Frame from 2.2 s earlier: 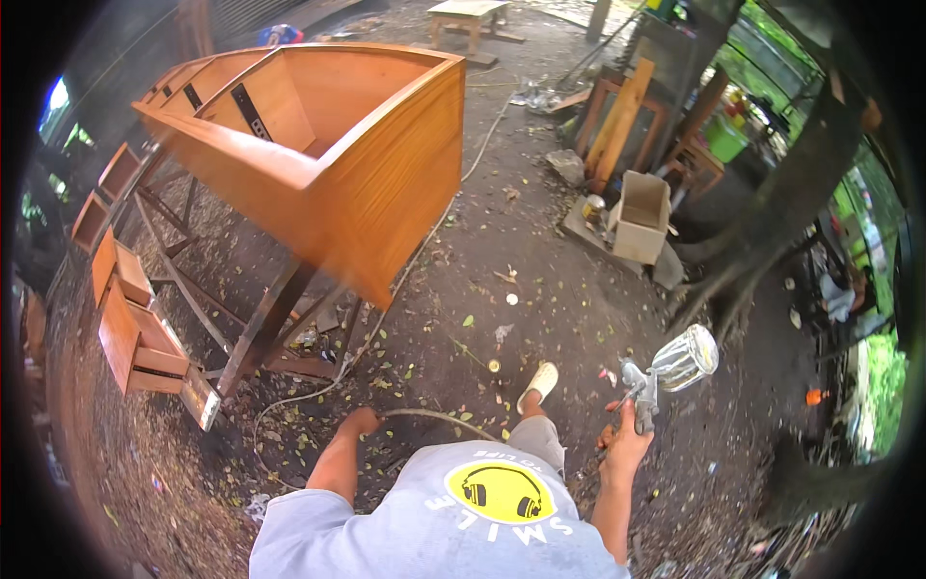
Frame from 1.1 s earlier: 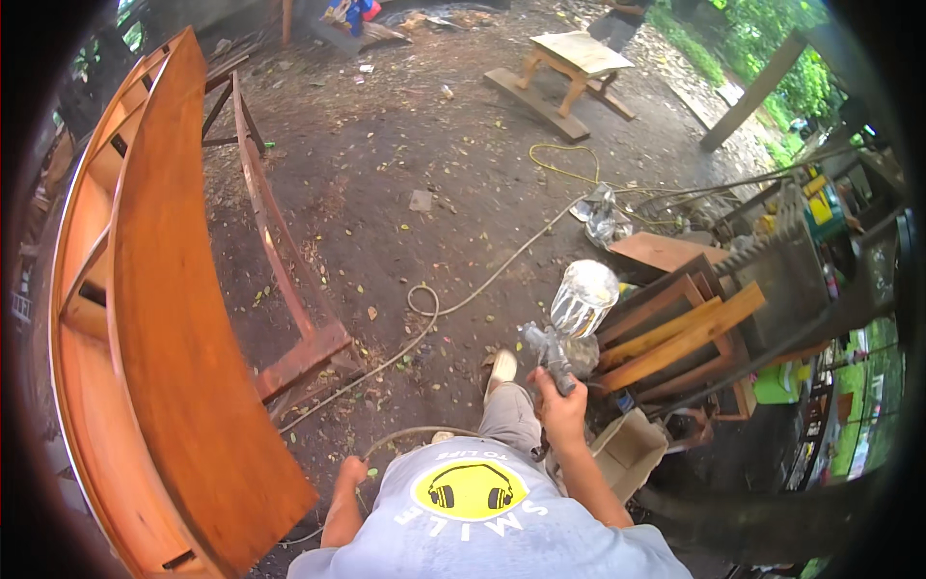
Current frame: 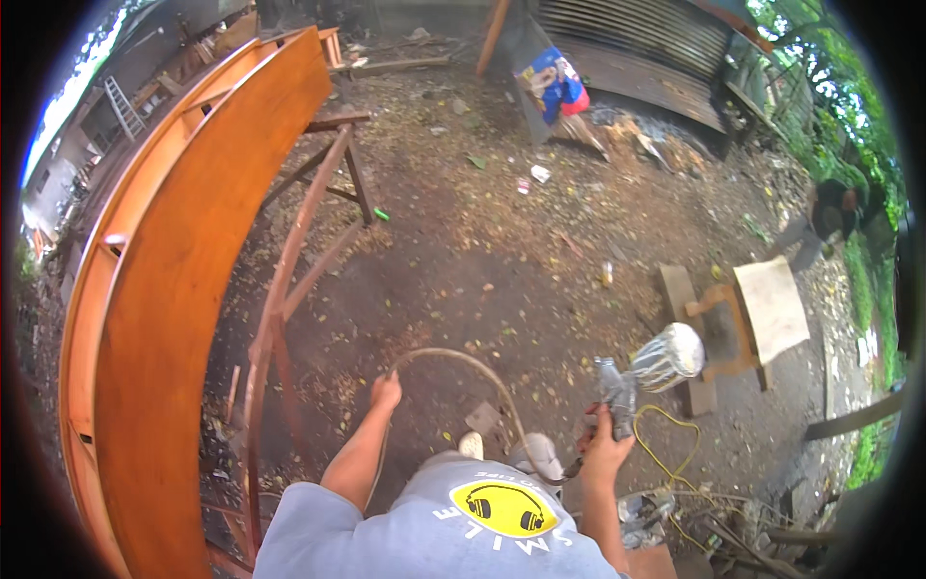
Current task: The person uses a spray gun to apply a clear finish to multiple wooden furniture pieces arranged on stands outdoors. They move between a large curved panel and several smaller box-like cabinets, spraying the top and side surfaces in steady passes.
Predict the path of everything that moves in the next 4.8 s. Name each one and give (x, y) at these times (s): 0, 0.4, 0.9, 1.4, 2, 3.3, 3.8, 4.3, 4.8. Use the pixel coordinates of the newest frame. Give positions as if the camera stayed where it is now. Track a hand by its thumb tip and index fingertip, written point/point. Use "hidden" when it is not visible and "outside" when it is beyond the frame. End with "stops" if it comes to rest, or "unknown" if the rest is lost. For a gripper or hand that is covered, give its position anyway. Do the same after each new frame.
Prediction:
metal spray gun with paint cup: (631, 379) (605, 217) (510, 93) (470, 55) (346, 15) (346, 15) (346, 6) (300, 15) (323, 12)
long brown air hose: (460, 356) (430, 300) (436, 243) (420, 122) (361, 153) (327, 74) (308, 70) (280, 80) (289, 72)
left hand: (397, 370)/(393, 378) (380, 309)/(375, 316) (406, 277)/(405, 291) (399, 138)/(398, 149) (399, 157)/(407, 163) (311, 83)/(311, 89) (275, 81)/(274, 88) (241, 90)/(244, 91) (258, 77)/(258, 80)
right hand: (607, 407)/(595, 414) (596, 233)/(591, 239) (509, 107)/(506, 111) (468, 64)/(468, 69) (354, 16)/(349, 25) (346, 19)/(345, 22) (344, 9)/(344, 12) (299, 18)/(299, 20) (319, 17)/(318, 19)

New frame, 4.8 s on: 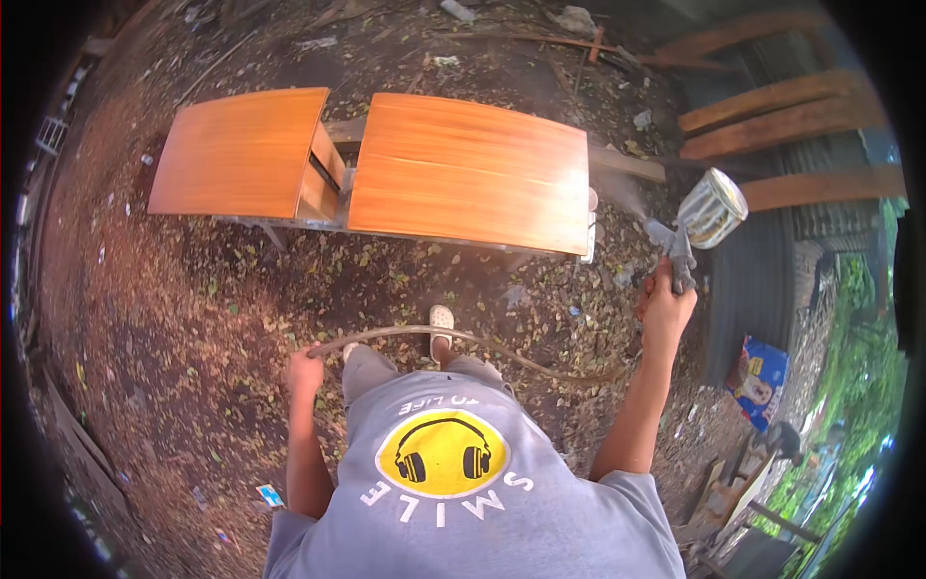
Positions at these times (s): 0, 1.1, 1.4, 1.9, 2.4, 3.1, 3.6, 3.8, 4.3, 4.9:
metal spray gun with paint cup: (684, 237) (630, 344) (539, 327) (590, 363) (519, 389) (608, 412) (520, 266) (309, 156) (131, 145) (228, 209)
long brown air hose: (434, 330) (398, 366) (396, 380) (398, 390) (388, 399) (387, 401) (342, 355) (310, 341) (253, 312) (267, 353)
left hand: (316, 349)/(314, 347) (296, 361)/(288, 361) (285, 367)/(277, 367) (289, 369)/(282, 369) (279, 369)/(272, 369) (286, 385)/(280, 383) (257, 387)/(253, 397) (238, 391)/(239, 399) (205, 385)/(209, 398) (212, 374)/(211, 381)
right hand: (661, 257)/(652, 272) (592, 354)/(583, 362) (503, 361)/(500, 368) (555, 380)/(547, 392) (482, 415)/(475, 421) (571, 425)/(564, 428) (487, 294)/(480, 298) (296, 189)/(305, 202) (132, 168)/(139, 177) (224, 238)/(235, 245)

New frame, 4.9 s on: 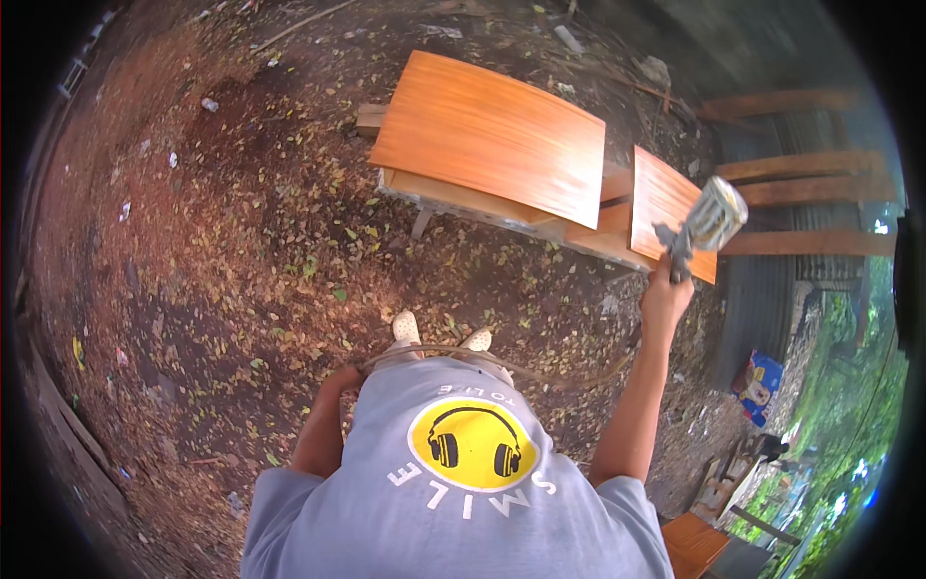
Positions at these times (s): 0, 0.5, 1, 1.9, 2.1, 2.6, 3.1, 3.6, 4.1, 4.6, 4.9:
metal spray gun with paint cup: (690, 239) (543, 168) (676, 281) (533, 278) (617, 327) (681, 337) (713, 190) (607, 217) (221, 291) (114, 382) (125, 432)
long brown air hose: (456, 349) (427, 333) (437, 346) (470, 350) (517, 356) (634, 371) (691, 337) (498, 420) (261, 537) (270, 476) (245, 362)
left hand: (369, 375)/(361, 384) (341, 396)/(337, 407) (363, 381)/(357, 389) (346, 397)/(340, 404) (356, 372)/(353, 378) (403, 366)/(401, 364) (439, 372)/(420, 373) (386, 433)/(381, 437) (358, 454)/(356, 458) (396, 411)/(408, 412) (373, 306)/(388, 311)
right hand: (665, 253)/(658, 259) (535, 211)/(527, 211) (648, 304)/(644, 307) (524, 332)/(533, 307) (593, 362)/(601, 350) (676, 362)/(668, 367) (701, 207)/(697, 213) (589, 251)/(580, 247) (260, 339)/(259, 324) (125, 368)/(133, 365) (124, 406)/(133, 406)

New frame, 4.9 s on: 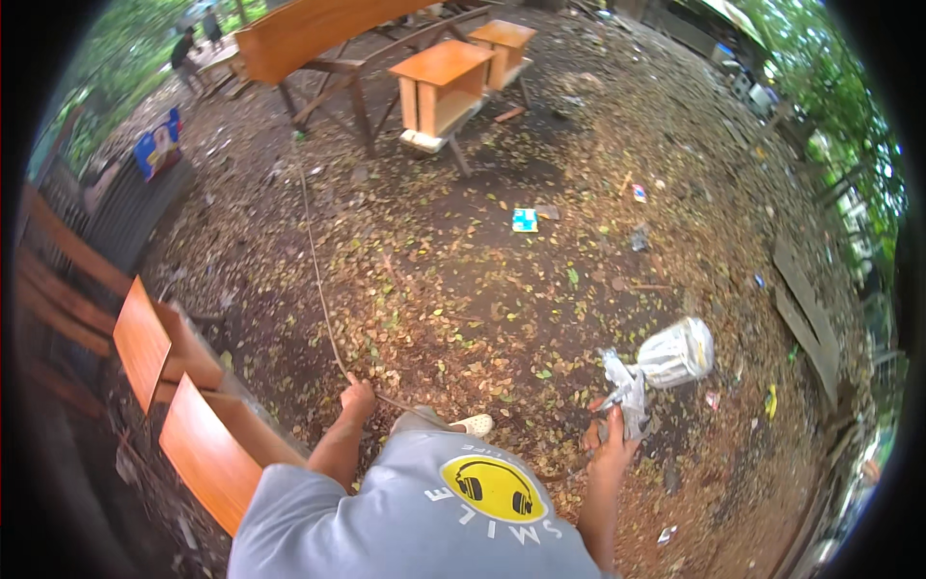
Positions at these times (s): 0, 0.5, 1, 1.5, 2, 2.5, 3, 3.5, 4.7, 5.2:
metal spray gun with paint cup: (638, 379) (542, 447) (495, 539) (440, 552) outside (425, 548) (425, 554) (419, 518) (455, 560) outside
long brown air hose: (417, 413) (450, 564) outside stops
left hand: (370, 395)/(363, 385) (435, 506)/(424, 502) (441, 566)/(439, 566) outside outside outside outside outside outside outside
right hand: (618, 408)/(609, 404) (547, 486)/(539, 477) (503, 561)/(500, 562) (452, 575)/(450, 572) outside (433, 567)/(435, 566) (431, 572)/(422, 561) (417, 531)/(415, 530) outside outside

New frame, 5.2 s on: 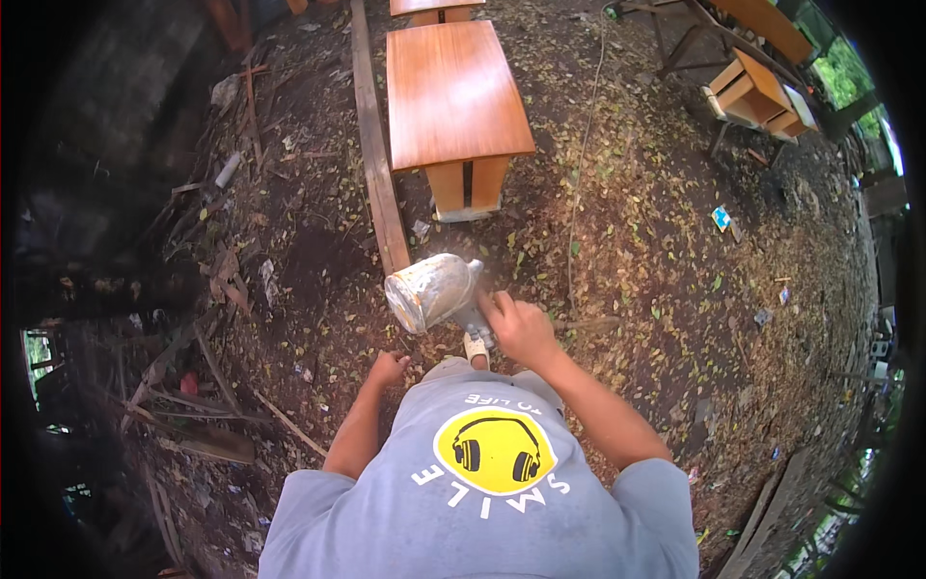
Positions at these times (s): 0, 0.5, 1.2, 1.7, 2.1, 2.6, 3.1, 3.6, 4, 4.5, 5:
metal spray gun with paint cup: (454, 300) (446, 262) (448, 274) (640, 253) (774, 325) (836, 256) (795, 94) (608, 35) (544, 46) (535, 64) (528, 81)
long brown air hose: (570, 268) (570, 268) (570, 268) (570, 268) (570, 268) (702, 226) (688, 94) (626, 161) (615, 169) (624, 134) (638, 123)
left hand: (407, 358)/(403, 361) (379, 402)/(379, 410) (390, 366)/(388, 375) (436, 305)/(433, 313) (552, 250)/(545, 254) (635, 225)/(634, 224) (618, 79)/(612, 83) (589, 200)/(581, 208) (643, 212)/(641, 228) (647, 176)/(644, 192) (658, 175)/(655, 188)
right hand: (499, 322)/(486, 292) (483, 292)/(472, 270) (491, 303)/(482, 275) (611, 296)/(623, 283) (761, 312)/(754, 305) (831, 255)/(826, 240) (792, 101)/(780, 94) (618, 44)/(616, 56) (552, 52)/(557, 65) (538, 71)/(538, 79) (540, 87)/(537, 92)

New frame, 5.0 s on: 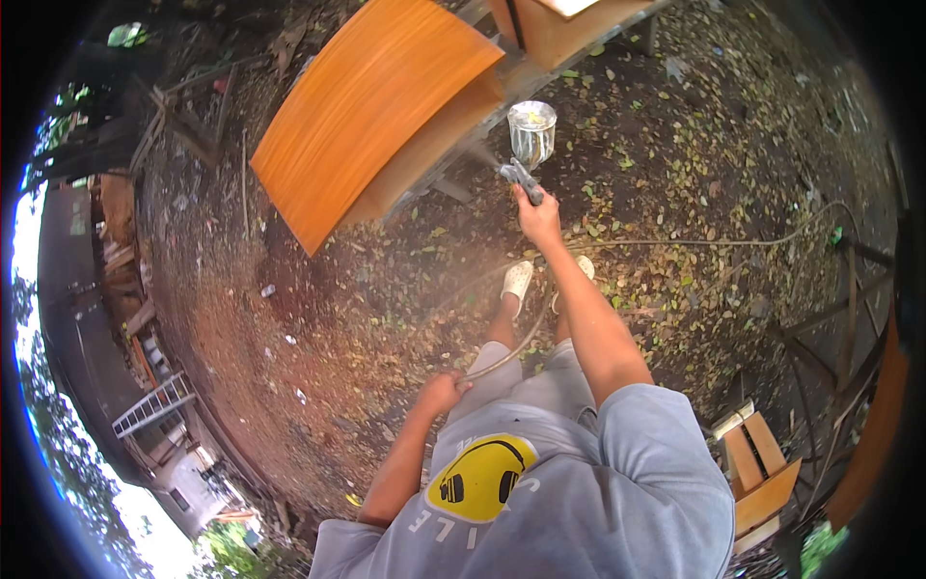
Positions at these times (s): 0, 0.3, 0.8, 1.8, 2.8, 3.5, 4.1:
metal spray gun with paint cup: (525, 164) (487, 186) (467, 217) (798, 466) (678, 431) (664, 433) (665, 422)
long brown air hose: (518, 349) (514, 367) (517, 377) (625, 368) (517, 249) stops
left hand: (471, 384)/(461, 380) (466, 399)/(457, 394) (461, 403)/(455, 395) (459, 293)/(463, 285) (453, 269)/(452, 263) (461, 273)/(461, 267) (455, 276)/(454, 271)
right hand: (515, 186)/(522, 184) (479, 210)/(486, 206) (468, 246)/(473, 244) (766, 459)/(753, 447) (624, 445)/(622, 437) (611, 447)/(608, 438) (609, 435)/(606, 433)

